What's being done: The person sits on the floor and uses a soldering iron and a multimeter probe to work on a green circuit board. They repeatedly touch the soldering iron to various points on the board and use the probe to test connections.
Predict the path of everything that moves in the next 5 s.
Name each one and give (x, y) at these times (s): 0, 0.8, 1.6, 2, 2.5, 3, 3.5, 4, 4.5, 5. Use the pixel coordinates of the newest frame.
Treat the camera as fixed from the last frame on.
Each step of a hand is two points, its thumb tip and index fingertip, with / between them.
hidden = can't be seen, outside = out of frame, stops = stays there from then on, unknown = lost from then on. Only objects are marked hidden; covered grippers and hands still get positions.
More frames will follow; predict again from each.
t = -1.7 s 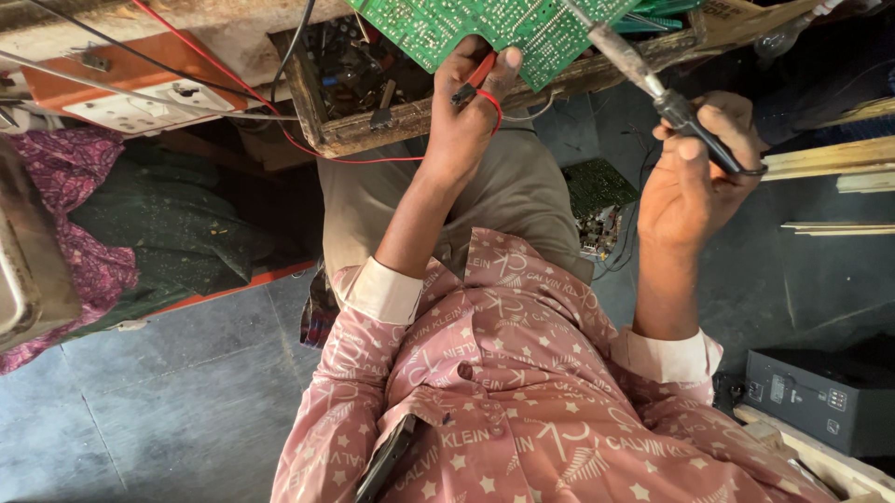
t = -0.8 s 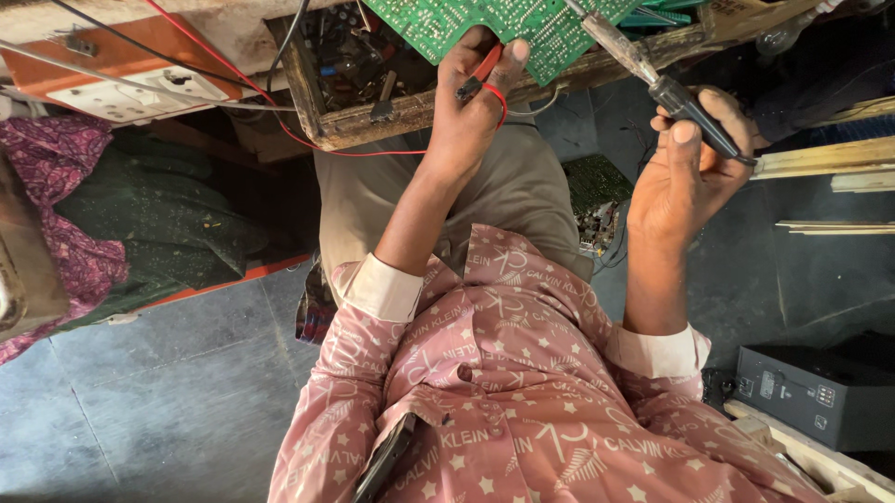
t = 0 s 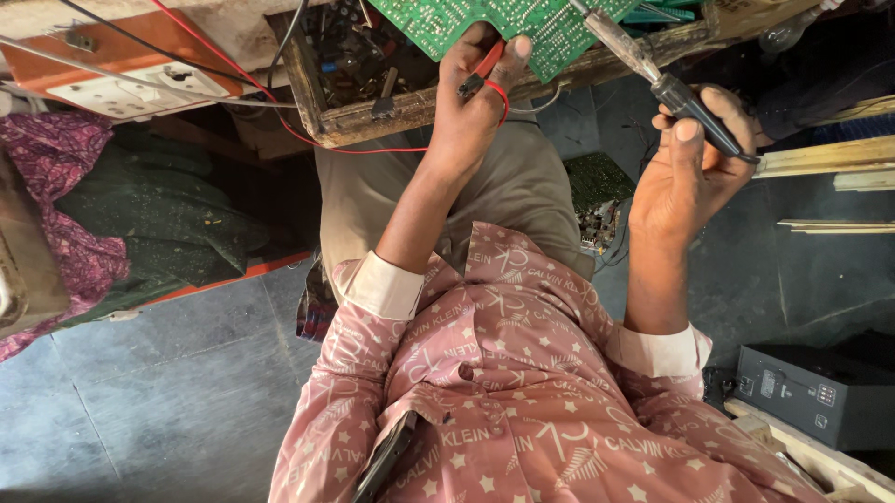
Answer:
left hand: (517, 54)/(501, 49) (519, 53)/(508, 62) (516, 55)/(502, 62) (515, 58)/(493, 47) (514, 60)/(497, 47) (518, 49)/(499, 72) (516, 52)/(497, 74) (519, 51)/(501, 82) (519, 50)/(497, 82) (520, 48)/(503, 73)

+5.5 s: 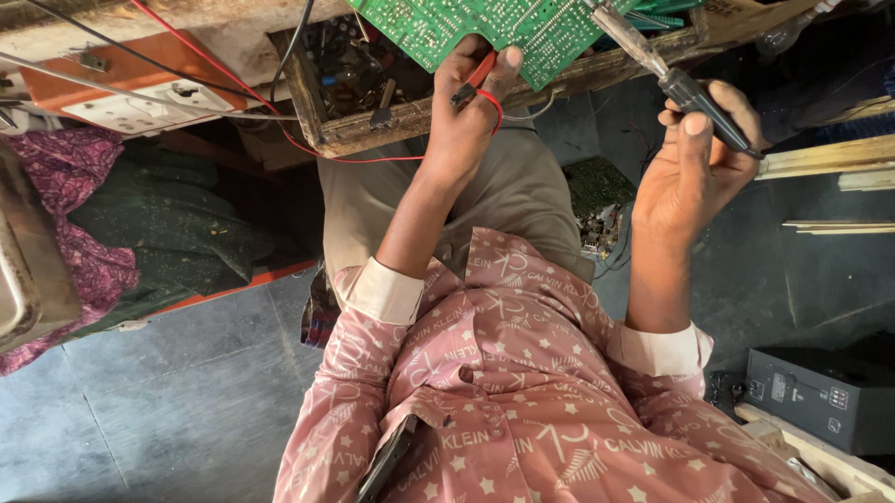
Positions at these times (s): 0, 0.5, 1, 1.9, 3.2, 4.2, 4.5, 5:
soldering iron with black handle: (666, 77) (668, 73) (667, 72) (671, 72) (645, 88) stops
right hand: (689, 123)/(719, 92) (692, 118)/(722, 88) (691, 118)/(721, 89) (695, 119)/(726, 87) (672, 131)/(698, 100) stops

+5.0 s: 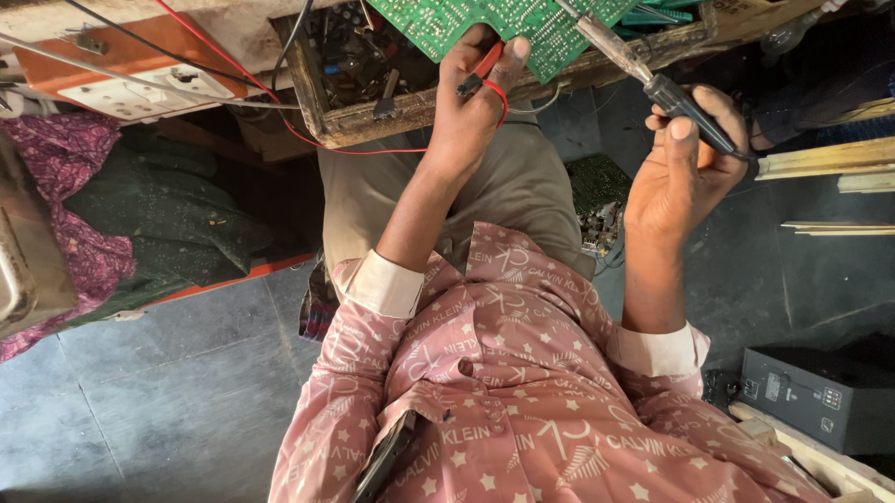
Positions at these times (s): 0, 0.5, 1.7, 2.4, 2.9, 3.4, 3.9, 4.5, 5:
soldering iron with black handle: (650, 84) (650, 84) (649, 85) (648, 87) (649, 89) (646, 90) (669, 85) (700, 81) (687, 83)
left hand: (516, 56)/(500, 57) (514, 57)/(499, 52) (516, 52)/(502, 69) (516, 54)/(500, 58) (516, 53)/(502, 65) (522, 43)/(504, 64) (520, 44)/(506, 75) stops
right hand: (677, 124)/(705, 95) (674, 126)/(704, 97) (675, 126)/(703, 97) (673, 129)/(701, 99) (674, 132)/(702, 103) (672, 131)/(702, 102) (694, 128)/(723, 99) (726, 125)/(753, 92) (715, 126)/(740, 98)

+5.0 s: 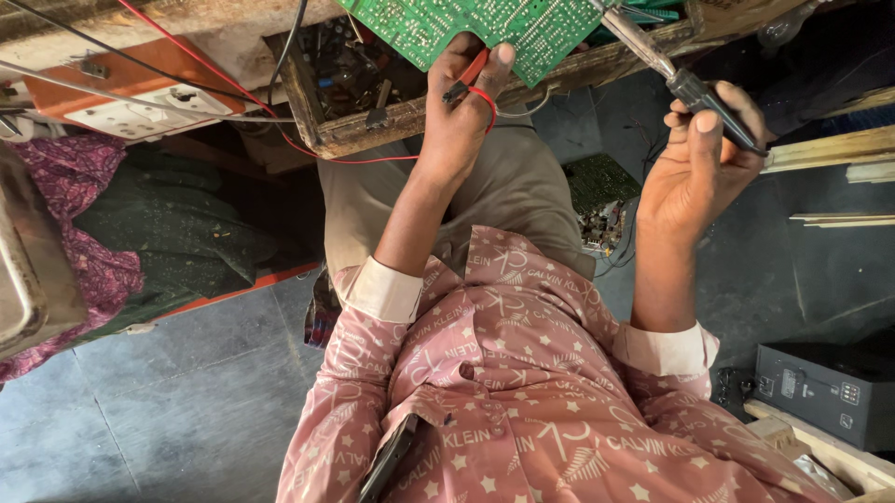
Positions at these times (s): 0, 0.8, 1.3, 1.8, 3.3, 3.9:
soldering iron with black handle: (674, 78) (673, 71) (673, 67) (669, 61) (646, 63) (587, 62)
green circuit board: (482, 18) (481, 19) (484, 17) (485, 17) (536, 28) (555, 18)
red multimeter probe: (471, 71) (471, 73) (472, 72) (473, 72) (486, 66) (498, 60)
left hand: (507, 50)/(490, 83) (507, 52)/(495, 83) (509, 51)/(498, 76) (508, 52)/(496, 78) (511, 61)/(507, 51) (509, 73)/(501, 39)

